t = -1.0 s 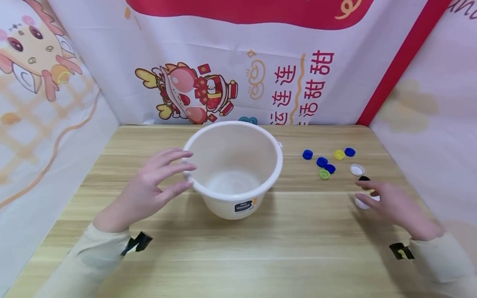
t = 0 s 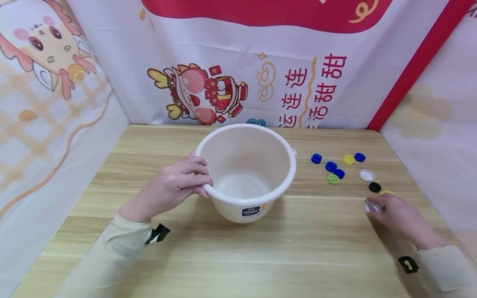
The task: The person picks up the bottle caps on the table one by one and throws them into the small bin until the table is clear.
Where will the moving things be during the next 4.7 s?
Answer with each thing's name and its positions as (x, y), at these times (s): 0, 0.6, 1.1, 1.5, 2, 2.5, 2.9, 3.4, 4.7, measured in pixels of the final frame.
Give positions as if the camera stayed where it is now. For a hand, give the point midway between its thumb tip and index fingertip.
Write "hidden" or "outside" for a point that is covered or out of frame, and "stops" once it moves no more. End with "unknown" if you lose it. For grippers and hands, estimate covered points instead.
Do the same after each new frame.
white bottle cap: (373, 207) (370, 206) (357, 175) (322, 139) (281, 133) (251, 131) (243, 133) (236, 186) (236, 186)
right hand: (362, 206) (360, 202) (345, 174) (310, 141) (268, 136) (240, 133) (230, 134) (228, 138) (378, 188)

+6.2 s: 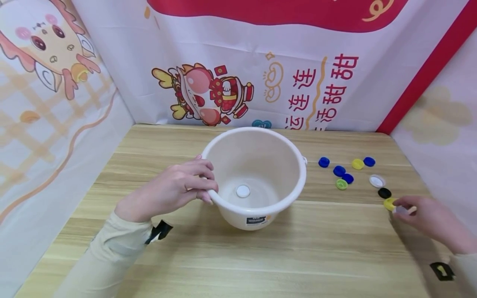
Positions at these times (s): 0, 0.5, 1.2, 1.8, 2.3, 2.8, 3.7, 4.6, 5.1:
white bottle cap: (400, 211) (395, 193) (359, 157) (314, 137) (285, 128) (273, 129) (261, 184) stops
right hand: (389, 210) (382, 193) (346, 161) (301, 143) (274, 134) (265, 134) (261, 136) (365, 167) (391, 197)

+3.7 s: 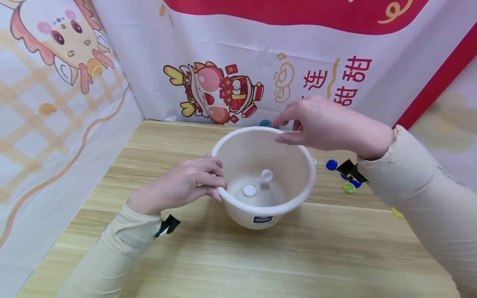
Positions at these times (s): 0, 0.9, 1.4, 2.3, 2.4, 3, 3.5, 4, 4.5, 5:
yellow bottle cap: (397, 213) (397, 213) (397, 213) (403, 209) (402, 209) (405, 205) (402, 186) (384, 156) (344, 136) (304, 129)
right hand: (272, 136) (375, 171) (400, 203) (394, 209) (394, 209) (396, 205) (394, 186) (378, 159) (337, 139) (297, 134)

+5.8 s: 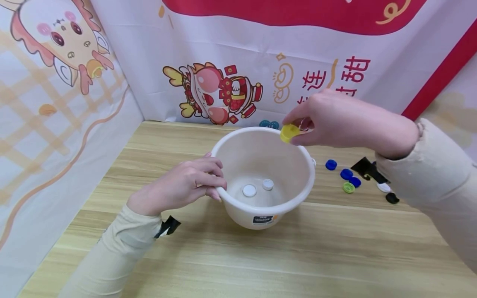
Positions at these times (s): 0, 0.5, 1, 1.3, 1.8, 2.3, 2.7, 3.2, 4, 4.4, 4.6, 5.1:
yellow bottle cap: (291, 133) (273, 200) hidden hidden hidden hidden hidden hidden hidden hidden hidden hidden
white bottle cap: (384, 187) (384, 187) (384, 187) (384, 187) (384, 187) (384, 187) (385, 185) (385, 185) (386, 185) (386, 185) (387, 178) (390, 141)
right hand: (284, 139) (284, 140) (319, 137) (347, 149) (376, 170) (378, 180) (375, 187) (375, 189) (376, 189) (375, 186) (376, 178) (372, 139)

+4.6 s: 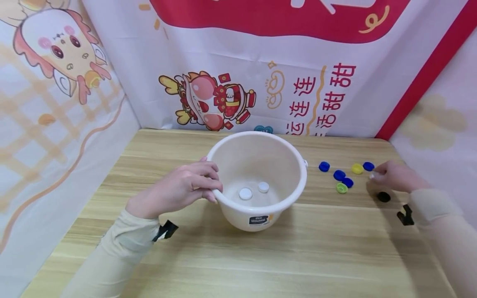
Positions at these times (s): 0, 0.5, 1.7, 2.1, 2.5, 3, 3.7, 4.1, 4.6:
white bottle cap: (375, 176) (373, 140) (270, 123) (257, 126) (256, 126) (243, 184) stops
right hand: (367, 177) (360, 140) (259, 126) (248, 131) (246, 132) (246, 134) (297, 126) (345, 151) (378, 187)

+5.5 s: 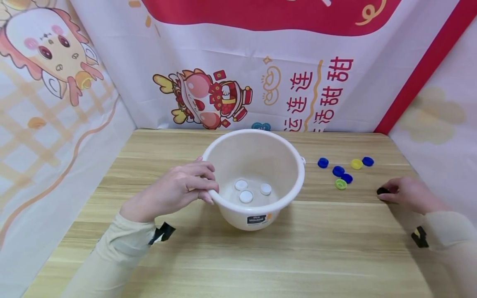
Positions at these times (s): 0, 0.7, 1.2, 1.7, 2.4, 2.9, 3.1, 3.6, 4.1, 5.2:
black bottle cap: (382, 192) (382, 192) (380, 186) (363, 151) (303, 125) (270, 130) (264, 134) (253, 189) stops
right hand: (375, 194) (376, 196) (371, 187) (355, 155) (295, 131) (262, 136) (257, 141) (251, 142) (268, 130) (363, 154)

